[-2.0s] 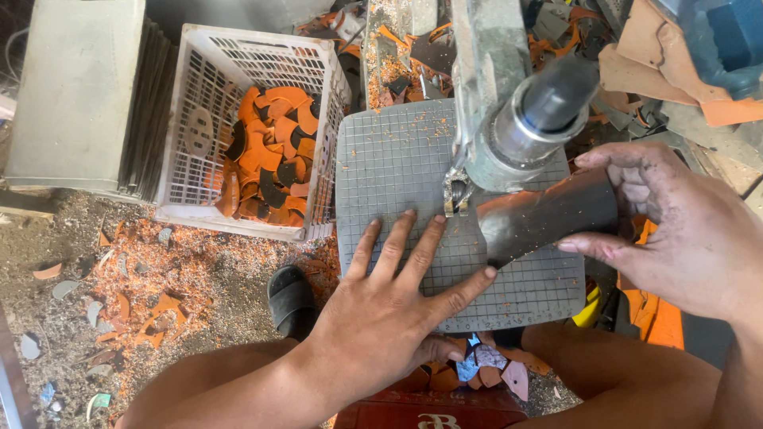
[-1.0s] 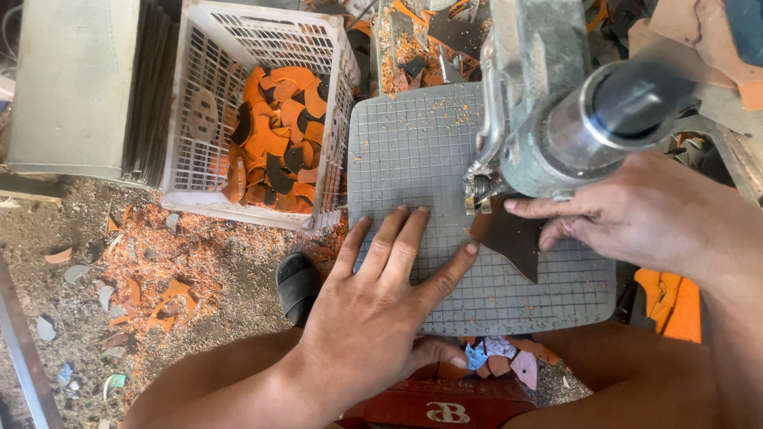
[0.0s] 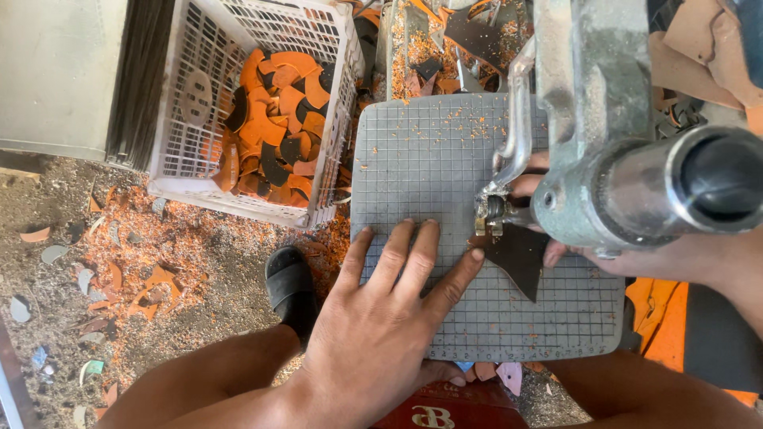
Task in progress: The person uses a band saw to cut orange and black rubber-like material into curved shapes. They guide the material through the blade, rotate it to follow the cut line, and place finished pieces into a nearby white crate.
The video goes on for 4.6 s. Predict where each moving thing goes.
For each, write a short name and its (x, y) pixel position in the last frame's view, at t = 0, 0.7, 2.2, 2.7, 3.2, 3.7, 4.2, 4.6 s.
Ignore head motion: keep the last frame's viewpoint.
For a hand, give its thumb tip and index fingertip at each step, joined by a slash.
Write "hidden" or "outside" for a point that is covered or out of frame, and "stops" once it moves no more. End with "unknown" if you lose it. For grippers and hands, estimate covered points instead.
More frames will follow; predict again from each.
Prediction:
black rubber piece: (519, 253) (525, 241) (528, 232) (521, 230) (534, 283) (526, 275) (519, 274) (520, 271)
left hand: (457, 377)/(472, 249) (460, 389)/(471, 261) (451, 380)/(470, 263) (475, 387)/(468, 265) (445, 286)/(462, 249) (449, 266)/(454, 244) (452, 266)/(457, 244) (446, 252)/(456, 233)
right hand: (576, 240)/(537, 169) (570, 234)/(535, 177) (540, 245)/(565, 208) (522, 248)/(547, 224) (575, 350)/(552, 283) (573, 340)/(543, 292) (577, 341)/(548, 293) (571, 337)/(543, 290)

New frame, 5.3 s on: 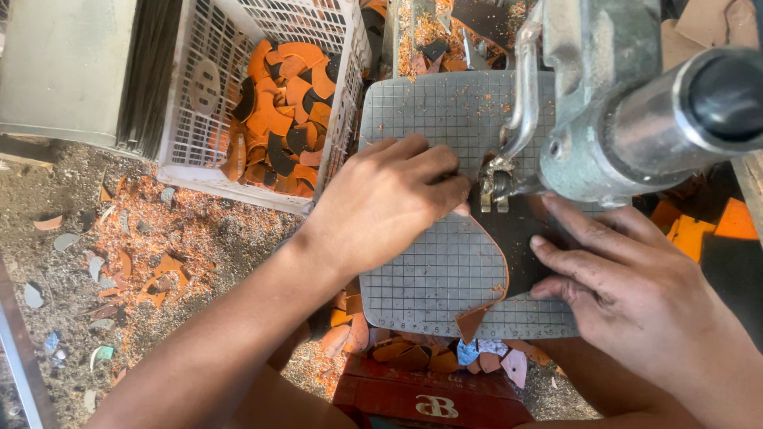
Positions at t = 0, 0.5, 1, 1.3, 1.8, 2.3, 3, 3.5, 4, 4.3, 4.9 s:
black rubber piece: (519, 238) (517, 234) (515, 231) (514, 229) (510, 217) (509, 221) (522, 231) (517, 219) (518, 215) (520, 210) (535, 227)
left hand: (455, 210)/(448, 187) (456, 196)/(448, 171) (462, 179)/(453, 146) (466, 170)/(457, 139) (465, 158)/(459, 138) (441, 203)/(439, 194) (459, 218)/(455, 198) (457, 206)/(462, 177) (464, 190)/(467, 155) (469, 180)/(473, 144) (469, 275)/(465, 239)
right hand: (563, 288)/(540, 245) (559, 285)/(540, 238) (546, 269)/(535, 228) (545, 258)/(532, 220) (524, 242)/(523, 207) (506, 250)/(522, 212) (513, 240)/(515, 214) (567, 206)/(542, 178) (548, 195)/(546, 183) (547, 195)/(548, 190) (544, 259)/(561, 233)

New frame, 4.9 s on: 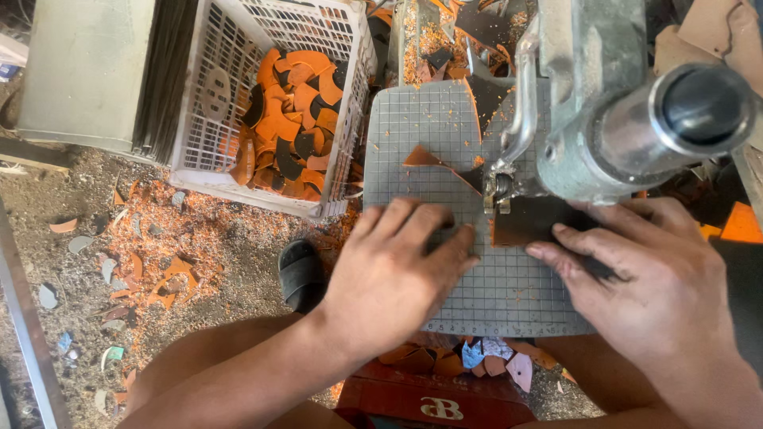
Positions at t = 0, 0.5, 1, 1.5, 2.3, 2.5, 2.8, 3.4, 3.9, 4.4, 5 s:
black rubber piece: (536, 220) (532, 217) (531, 213) (542, 209) (563, 221) (563, 215) (543, 133) (571, 156) (597, 176) (563, 187) (567, 228)
thin rubber offcut with a triangular orange tip: (432, 160) (432, 160) (432, 160) (432, 160) (418, 131) (418, 130) hidden hidden hidden hidden hidden
small dark rubber sliver: hidden hidden hidden hidden hidden hidden hidden hidden hidden (475, 214) (308, 327)
left hand: (469, 267)/(466, 231) (486, 282)/(477, 233) (487, 279)/(477, 226) (479, 281)/(469, 213) (470, 243)/(458, 167) (468, 240)/(459, 166) (450, 233)/(439, 162) (473, 45)/outside (473, 230)/(500, 152) (471, 262)/(456, 215) (297, 329)/(306, 311)
right hand: (545, 253)/(562, 226) (536, 252)/(552, 229) (538, 237)/(553, 219) (528, 232)/(553, 219) (520, 209)/(549, 198) (517, 196)/(541, 187) (538, 171)/(552, 151) (553, 156)/(572, 144) (562, 187)/(574, 137) (557, 219)/(583, 163) (559, 267)/(583, 221)

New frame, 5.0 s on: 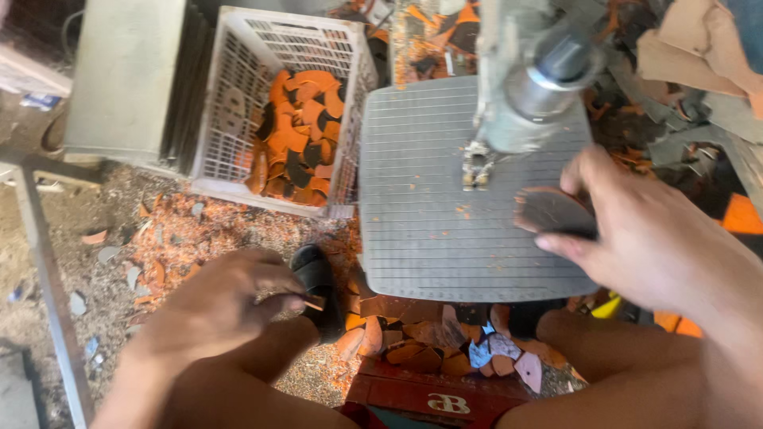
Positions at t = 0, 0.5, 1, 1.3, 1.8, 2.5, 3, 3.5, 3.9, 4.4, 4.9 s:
black rubber piece: (556, 214) (312, 155) (298, 140) stops
long orange rubber strip with a black end: hidden hidden hidden hidden (541, 344) (599, 271) (600, 298) (481, 310) (428, 305) (377, 272) (355, 201)
left hand: (300, 304)/(308, 288) (346, 354)/(352, 351) (338, 371)/(363, 325) (342, 355)/(349, 310) (352, 343)/(354, 305) (343, 308)/(340, 300) (399, 338)/(374, 341) (437, 339)/(451, 336) (375, 308)/(389, 310) (334, 257)/(324, 285) (367, 163)/(345, 135)
right hand: (544, 246)/(566, 203) (448, 347)/(440, 291) (487, 299)/(485, 282) (465, 314)/(476, 317) (583, 358)/(590, 353) (497, 343)/(501, 331) (513, 353)/(511, 337) (675, 411)/(663, 379) (545, 226)/(518, 211) (535, 208)/(513, 197) (497, 219)/(524, 184)

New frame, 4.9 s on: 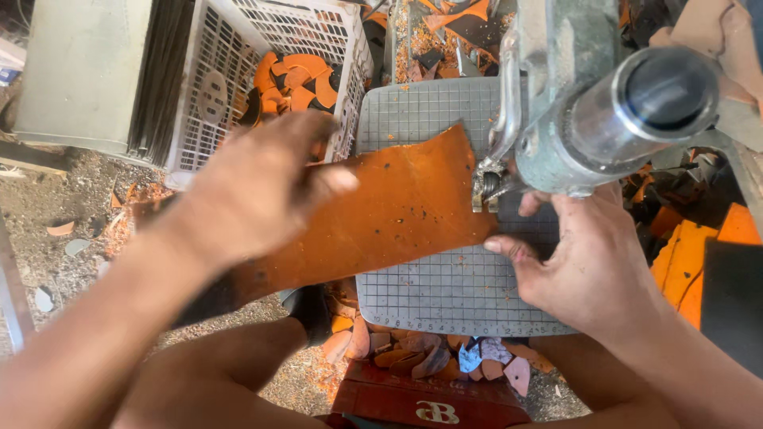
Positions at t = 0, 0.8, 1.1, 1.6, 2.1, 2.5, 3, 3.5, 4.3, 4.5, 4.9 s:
long orange rubber strip with a black end: (340, 220) (335, 175) (333, 177) (335, 201) (334, 239) (332, 255) (363, 283) (387, 289) (480, 310) (488, 319) (494, 309)
left hand: (353, 178)/(330, 141) (409, 249)/(425, 167) (413, 244)/(424, 163) (419, 250)/(417, 172) (430, 261)/(410, 185) (439, 263)/(407, 185) (456, 261)/(407, 189) (477, 246)/(414, 184) (450, 368)/(445, 298) (417, 332)/(437, 276) (405, 307)/(440, 263)
right hand: (499, 243)/(532, 208) (499, 248)/(511, 184) (500, 240)/(511, 196) (499, 228)/(488, 145) (493, 224)/(475, 154) (496, 208)/(474, 149) (503, 187)/(479, 151) (519, 172)/(497, 130) (486, 390)/(490, 280) (484, 402)/(498, 275) (494, 380)/(508, 277)

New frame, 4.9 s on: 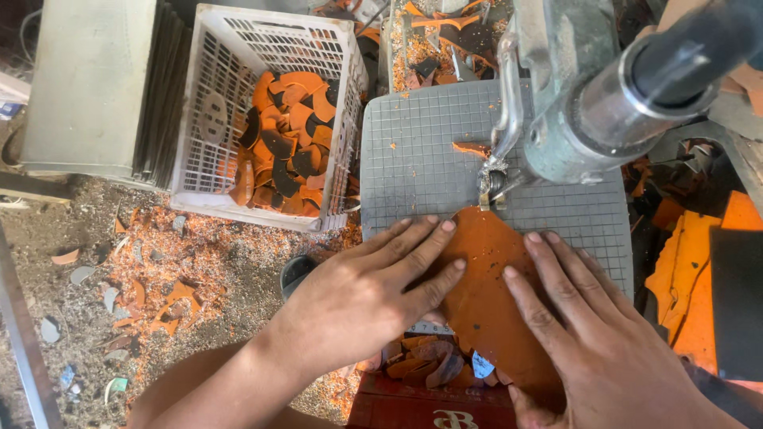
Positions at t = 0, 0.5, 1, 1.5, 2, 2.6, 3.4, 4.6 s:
long orange rubber strip with a black end: (507, 304) (508, 308) (516, 300) (525, 284) (528, 261) (535, 247) (542, 227) (513, 167)
left hand: (420, 307)/(451, 262) (430, 304)/(456, 254) (437, 298)/(458, 246) (460, 288)/(462, 229) (463, 282)/(462, 214) (465, 257)/(457, 194) (460, 250)/(449, 175) (455, 243)/(425, 189)
right hand: (510, 375)/(517, 272) (510, 372)/(521, 263) (516, 372)/(523, 261) (520, 348)/(521, 239) (521, 329)/(522, 226) (543, 304)/(518, 213) (563, 285)/(601, 233) (548, 224)/(537, 201)

